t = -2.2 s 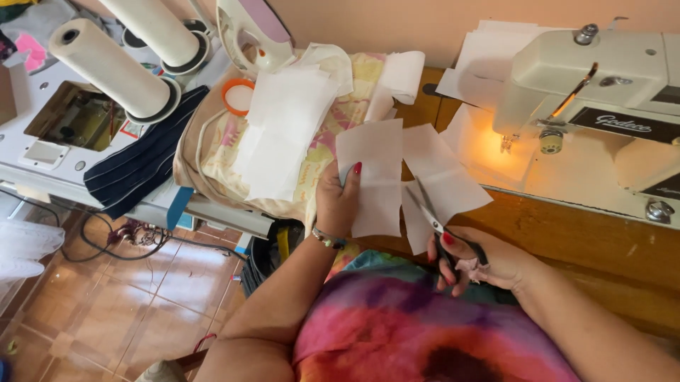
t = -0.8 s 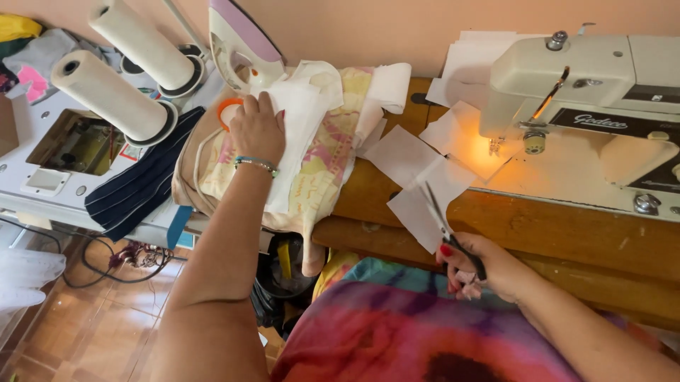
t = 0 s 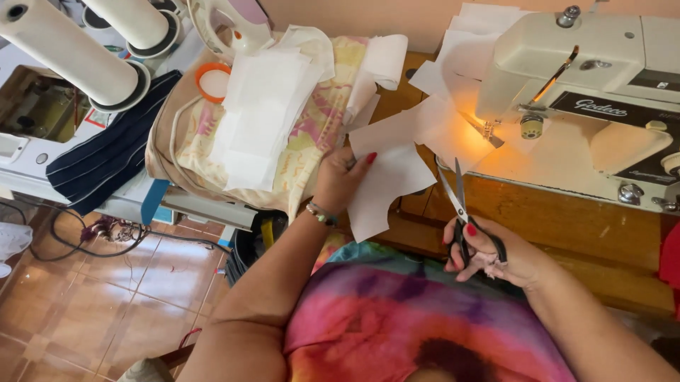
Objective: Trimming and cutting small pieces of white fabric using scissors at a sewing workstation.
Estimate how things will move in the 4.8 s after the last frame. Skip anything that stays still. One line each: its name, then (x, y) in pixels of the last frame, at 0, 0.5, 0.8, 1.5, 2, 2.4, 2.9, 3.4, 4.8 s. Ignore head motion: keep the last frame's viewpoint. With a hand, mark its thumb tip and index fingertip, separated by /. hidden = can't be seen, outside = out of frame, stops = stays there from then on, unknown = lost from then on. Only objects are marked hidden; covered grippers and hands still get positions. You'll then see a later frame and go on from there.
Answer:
black-handled scissors: (463, 216) (421, 189) (421, 191) (443, 183) (460, 146) (523, 140) (432, 201) (437, 199) (443, 199)
white fabric strip: (382, 173) (364, 171) (357, 183) (393, 205) (409, 221) (384, 164) (403, 175) (404, 183) (405, 190)
left hand: (371, 156)/(359, 169) (350, 167)/(351, 180) (347, 163)/(347, 178) (315, 155)/(269, 88) (412, 214)/(409, 192) (371, 149)/(366, 146) (386, 153)/(379, 158) (391, 157)/(386, 166) (394, 166)/(390, 170)
right hand: (463, 224)/(444, 237) (415, 189)/(407, 216) (421, 194)/(417, 213) (428, 215)/(429, 185) (437, 187)/(438, 162) (488, 164)/(500, 144) (409, 232)/(416, 229) (411, 225)/(420, 223) (414, 230)/(426, 231)

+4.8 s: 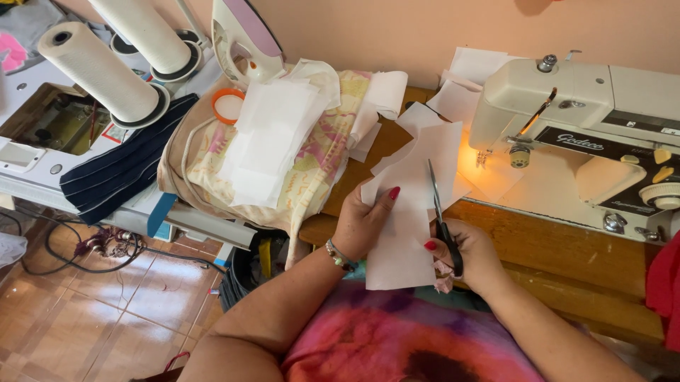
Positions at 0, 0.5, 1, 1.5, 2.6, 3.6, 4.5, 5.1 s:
black-handled scissors: (441, 221) (446, 224) (448, 242) (445, 241) (514, 289) (518, 262) (449, 235) (490, 243)
white fabric strip: (406, 209) (396, 226) (373, 236) (377, 235) (290, 129) (270, 139) (270, 139) hidden
white fabric strip: (398, 157) (398, 157) (398, 157) (398, 157) (398, 157) (409, 206) (392, 216) (276, 131)
left hand: (395, 188)/(391, 192) (403, 205)/(392, 212) (391, 206)/(384, 220) (396, 216)/(392, 227) (299, 110)/(277, 74) (382, 221)/(398, 208) (364, 235)/(379, 230) (268, 119)/(234, 107)
right hand: (413, 250)/(424, 251) (424, 258)/(430, 249) (444, 276)/(449, 262) (439, 273)/(446, 262) (489, 284)/(500, 261) (520, 284)/(508, 282) (449, 242)/(454, 256) (492, 254)/(485, 271)

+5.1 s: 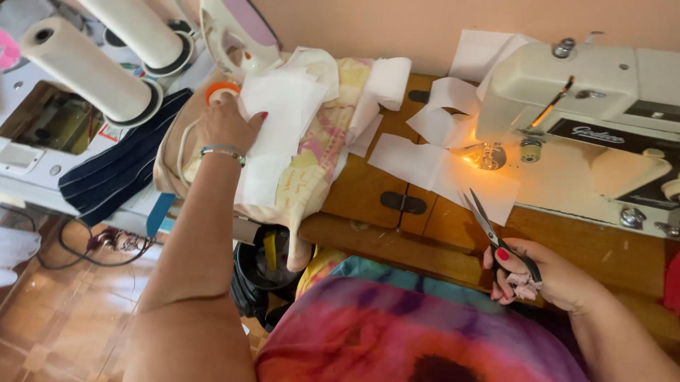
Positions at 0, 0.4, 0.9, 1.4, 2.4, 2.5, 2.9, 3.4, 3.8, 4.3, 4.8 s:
black-handled scissors: (494, 240) (464, 260) (423, 254) (430, 262) (412, 203) (411, 202) (430, 208) (467, 219) (441, 245) (426, 212) (401, 201)
white fabric strip: (441, 173) (429, 180) (411, 172) (415, 182) (375, 184) (372, 186) (277, 100) (264, 134) stops
white fabric strip: (438, 127) (438, 127) (438, 127) (438, 127) (438, 127) (438, 127) (438, 127) (433, 173) (420, 185) (382, 190) (373, 197)
left hand: (263, 114)/(227, 103) (426, 179)/(389, 166) (404, 161)/(383, 144) (392, 178)/(378, 149) (377, 198)/(364, 164) (376, 198)/(363, 164) (266, 115)/(276, 66) (403, 176)/(366, 160) (411, 165)/(403, 160) (357, 156)/(354, 143) (352, 162)/(345, 143)
right hand: (497, 252)/(489, 269) (463, 266)/(462, 283) (425, 282)/(420, 285) (414, 280)/(427, 295) (412, 198)/(411, 220) (412, 200)/(415, 218) (429, 217)/(427, 236) (469, 210)/(456, 242) (448, 253)/(426, 276) (437, 230)/(406, 231) (403, 192)/(398, 216)

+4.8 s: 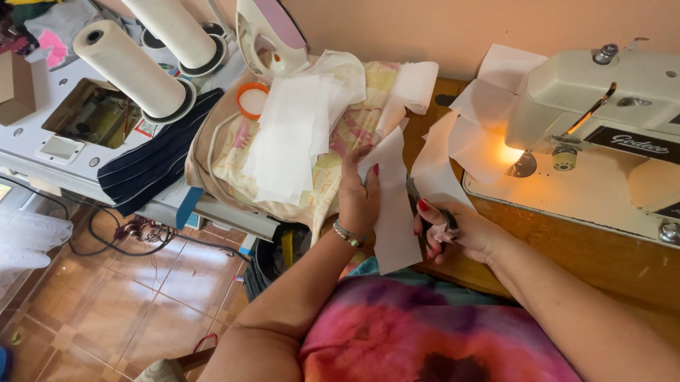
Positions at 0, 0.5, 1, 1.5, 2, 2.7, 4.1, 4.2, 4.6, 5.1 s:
black-handled scissors: (420, 207) (453, 224) (479, 240) (467, 234) (426, 219) (420, 232) (462, 251) (451, 255) (450, 249) (442, 224)
white fabric strip: (393, 202) (302, 118) (291, 137) (291, 137) (291, 137) (291, 137) hidden hidden hidden hidden
white fabric strip: (436, 168) (436, 168) (454, 183) (423, 184) (383, 194) (379, 212) (292, 139) stops
white fabric strip: (478, 149) (478, 149) (478, 149) (478, 149) (478, 149) (478, 149) (478, 149) (441, 214) (407, 193) (390, 196)
left hand: (373, 167)/(367, 147) (297, 93)/(291, 50) (428, 168)/(389, 158) (393, 161)/(385, 157) (364, 172)/(364, 177) (367, 182)/(363, 189) (428, 210)/(380, 176) (420, 217)/(394, 194) (385, 172)/(384, 173) (366, 174)/(367, 176)
right hand: (422, 199)/(416, 222) (448, 235)/(451, 255) (463, 254)/(479, 271) (466, 245)/(461, 255) (430, 205)/(415, 244) (418, 223)/(402, 258) (447, 271)/(443, 239) (441, 271)/(437, 245) (451, 257)/(430, 257) (458, 214)/(441, 252)

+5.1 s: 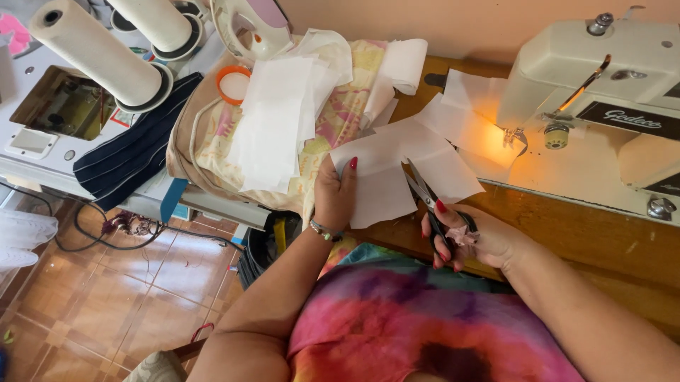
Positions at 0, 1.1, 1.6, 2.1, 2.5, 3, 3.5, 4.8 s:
black-handled scissors: (431, 205) (463, 220) (448, 229) (429, 197) (426, 191) (444, 217) (445, 225) (472, 239)
white fabric strip: (376, 177) (276, 122) (276, 122) (276, 122) (276, 122) hidden hidden hidden
white fabric strip: (441, 161) (441, 161) (416, 154) (386, 173) (381, 176) (294, 98) (280, 120) (280, 120)
white fabric strip: hidden (431, 172) (431, 172) (431, 172) (431, 172) (431, 172) (426, 172) (399, 156)
left hand: (352, 156)/(354, 158) (384, 132)/(349, 126) (402, 151)/(385, 136) (367, 156)/(360, 155) (362, 162)/(357, 165) (286, 84)/(262, 86) (423, 174)/(390, 162) (373, 156)/(380, 166)
right hand: (447, 194)/(431, 233) (465, 228)/(458, 226) (445, 234)/(438, 240) (437, 196)/(424, 211) (434, 188)/(421, 205) (447, 246)/(435, 267) (453, 229)/(436, 235) (463, 270)/(469, 264)

